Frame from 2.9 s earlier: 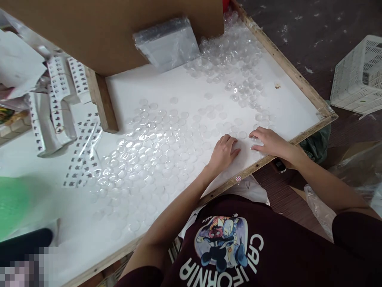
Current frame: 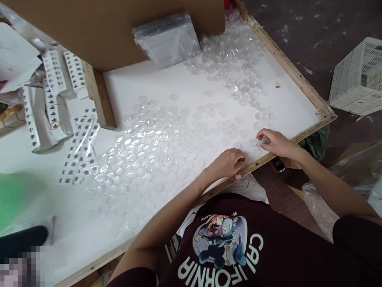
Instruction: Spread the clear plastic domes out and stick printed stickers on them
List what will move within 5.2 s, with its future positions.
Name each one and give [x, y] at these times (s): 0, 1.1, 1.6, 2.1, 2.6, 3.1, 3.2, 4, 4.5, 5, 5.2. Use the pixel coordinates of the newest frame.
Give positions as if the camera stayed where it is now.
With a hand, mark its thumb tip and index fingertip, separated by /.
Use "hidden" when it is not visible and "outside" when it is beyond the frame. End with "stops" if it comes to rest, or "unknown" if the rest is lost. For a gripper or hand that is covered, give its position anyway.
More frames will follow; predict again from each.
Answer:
clear plastic dome: [264, 141] [287, 123] [291, 122] [296, 119] [302, 120] hidden hidden hidden hidden hidden hidden
clear plastic dome: hidden hidden hidden hidden hidden [285, 130] [286, 130] [277, 140] [279, 134] [279, 131] [282, 126]
left hand: [246, 163]/[243, 166] [264, 139]/[270, 137] [261, 143]/[265, 141] [261, 145]/[264, 143] [260, 146]/[262, 145] [269, 140]/[271, 142] [268, 140]/[271, 142] [264, 150]/[270, 153] [267, 147]/[273, 145] [263, 135]/[264, 138] [265, 136]/[268, 138]
right hand: [260, 145]/[257, 141] [286, 125]/[283, 120] [289, 125]/[286, 120] [290, 121]/[289, 115] [292, 123]/[293, 117] [283, 132]/[278, 128] [284, 134]/[279, 130] [274, 142]/[276, 140] [276, 134]/[274, 133] [273, 135]/[273, 130] [276, 129]/[276, 125]

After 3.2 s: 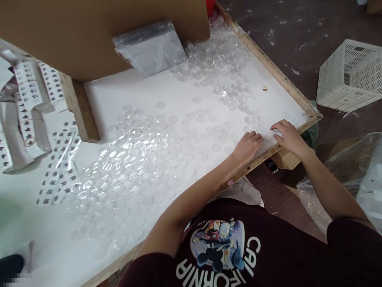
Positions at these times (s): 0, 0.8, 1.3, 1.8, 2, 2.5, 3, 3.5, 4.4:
clear plastic dome: [276, 132] [268, 142] [269, 136] [269, 134] [272, 128] [270, 125] hidden hidden hidden
left hand: [259, 143]/[262, 145] [255, 153]/[262, 155] [258, 150]/[264, 148] [253, 138]/[255, 141] [256, 139]/[259, 141] [250, 128]/[256, 121] [243, 114]/[249, 115] [231, 120]/[240, 120] [235, 117]/[240, 117]
right hand: [274, 135]/[269, 132] [265, 144]/[267, 142] [266, 136]/[264, 136] [264, 138]/[263, 133] [266, 132]/[266, 127] [266, 127]/[264, 123] [266, 118]/[264, 113] [253, 130]/[253, 130] [269, 112]/[266, 109]

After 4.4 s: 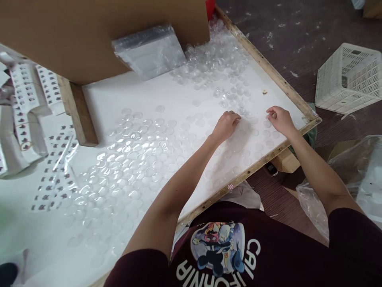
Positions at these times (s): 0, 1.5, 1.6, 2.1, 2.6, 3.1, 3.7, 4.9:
left hand: [235, 121]/[241, 121] [249, 134]/[255, 131] [248, 133]/[253, 132] [232, 135]/[236, 131] [218, 149]/[222, 145] [211, 155]/[214, 152] [212, 156]/[217, 153] [237, 123]/[240, 123]
right hand: [269, 116]/[266, 113] [255, 130]/[254, 130] [253, 131]/[254, 129] [252, 129]/[254, 126] [250, 113]/[248, 111] [259, 115]/[255, 113] [241, 106]/[241, 105] [247, 114]/[241, 112]

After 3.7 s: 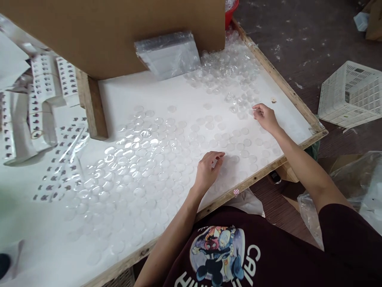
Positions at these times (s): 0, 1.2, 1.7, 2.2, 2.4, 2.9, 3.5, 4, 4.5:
left hand: [221, 159]/[225, 156] [245, 128]/[248, 128] [245, 126]/[244, 129] [251, 127]/[252, 130] [251, 126]/[255, 126] [249, 133]/[253, 132] [253, 141]/[256, 139] [257, 146]/[260, 138] [244, 151]/[247, 138]
right hand: [251, 113]/[251, 112] [255, 121]/[250, 119] [274, 113]/[273, 105] [265, 112]/[262, 110] [269, 108]/[268, 107] [277, 108]/[275, 105] [267, 108]/[265, 113] [270, 123]/[268, 122] [278, 122]/[276, 123]

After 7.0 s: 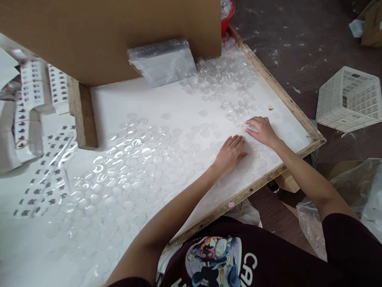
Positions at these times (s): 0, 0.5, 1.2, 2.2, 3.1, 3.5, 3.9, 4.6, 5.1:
left hand: [246, 152]/[246, 143] [232, 141]/[234, 138] [226, 128]/[229, 129] [217, 118]/[222, 116] [220, 121]/[225, 118] [221, 123]/[225, 124] [223, 123]/[228, 116] [219, 104]/[224, 99] [227, 113]/[230, 108]
right hand: [247, 130]/[246, 128] [235, 130]/[232, 127] [251, 119]/[252, 117] [235, 118]/[235, 121] [234, 123]/[231, 122] [229, 131]/[227, 131] [232, 115]/[228, 103] [241, 104]/[237, 102] [234, 113]/[230, 109]

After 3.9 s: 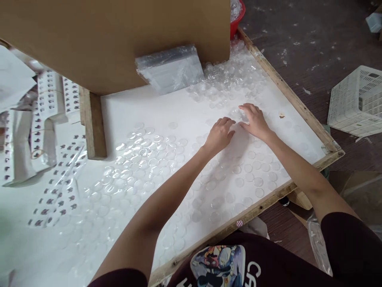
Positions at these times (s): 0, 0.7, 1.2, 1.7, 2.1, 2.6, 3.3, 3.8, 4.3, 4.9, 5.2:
clear plastic dome: hidden hidden [238, 118] [249, 116] [240, 124] hidden hidden hidden hidden hidden hidden
clear plastic dome: hidden hidden hidden hidden hidden hidden hidden hidden hidden [257, 114] [266, 116]
left hand: [232, 132]/[237, 125] [227, 112]/[233, 107] [236, 122]/[239, 116] [224, 116]/[229, 115] [198, 116]/[205, 118] [215, 124]/[219, 120] [214, 112]/[219, 111] [239, 133]/[241, 131] [235, 129]/[238, 125] [247, 131]/[248, 132] [242, 127]/[244, 125]
right hand: [241, 123]/[237, 111] [251, 112]/[247, 111] [243, 122]/[238, 117] [246, 119]/[243, 117] [236, 127]/[235, 124] [242, 119]/[236, 115] [245, 118]/[243, 112] [245, 132]/[241, 129] [247, 120]/[245, 124] [256, 115]/[253, 113] [260, 120]/[262, 112]

